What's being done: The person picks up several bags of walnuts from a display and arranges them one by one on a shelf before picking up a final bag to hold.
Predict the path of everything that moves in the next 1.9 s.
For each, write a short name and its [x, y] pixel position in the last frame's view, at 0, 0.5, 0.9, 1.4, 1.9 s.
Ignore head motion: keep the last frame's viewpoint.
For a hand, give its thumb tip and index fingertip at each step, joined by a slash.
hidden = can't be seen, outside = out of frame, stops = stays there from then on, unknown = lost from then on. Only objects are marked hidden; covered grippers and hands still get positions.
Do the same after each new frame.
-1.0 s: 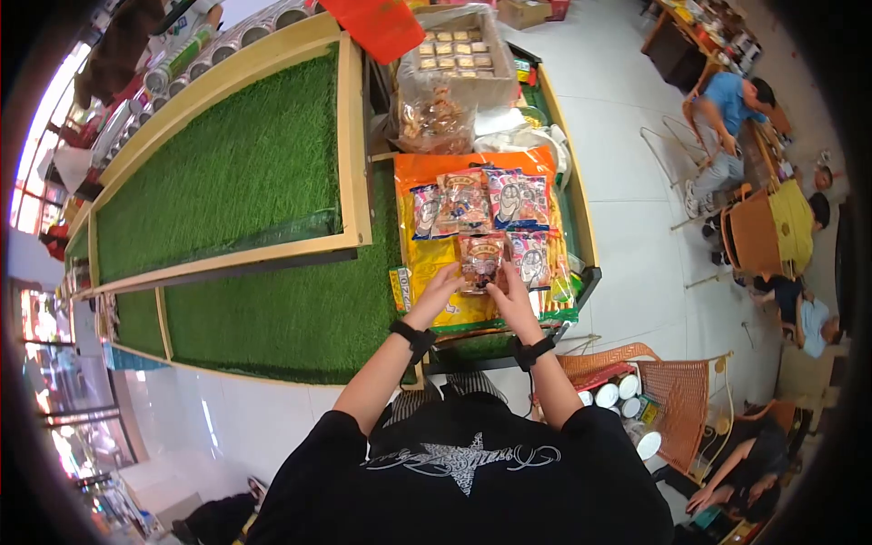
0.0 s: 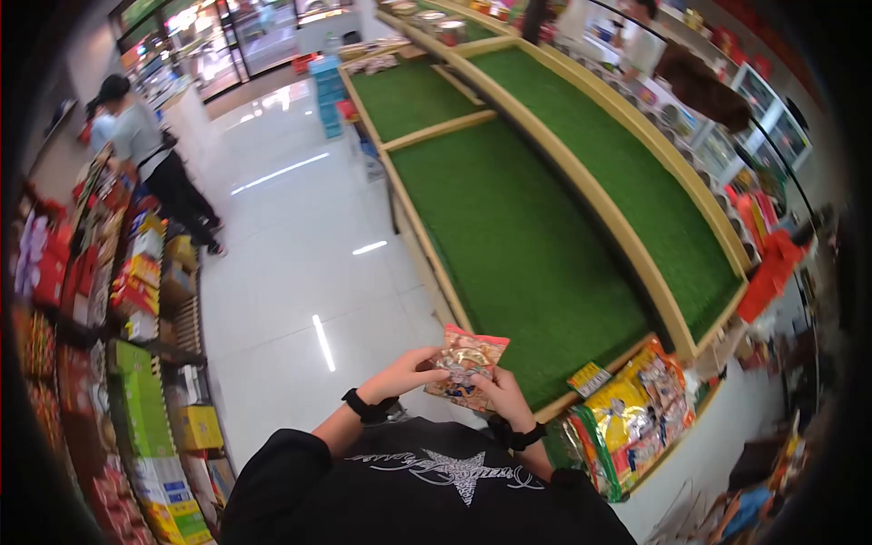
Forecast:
red-edged bag of walnuts: [466, 368] [340, 355] [333, 268] [355, 207] [320, 156]
left hand: [448, 377]/[451, 363] [333, 360]/[338, 351] [328, 275]/[329, 270] [351, 209]/[351, 202] [310, 155]/[312, 148]
right hand: [472, 377]/[469, 367] [347, 360]/[355, 360] [343, 272]/[349, 270] [367, 209]/[364, 207] [327, 162]/[325, 158]

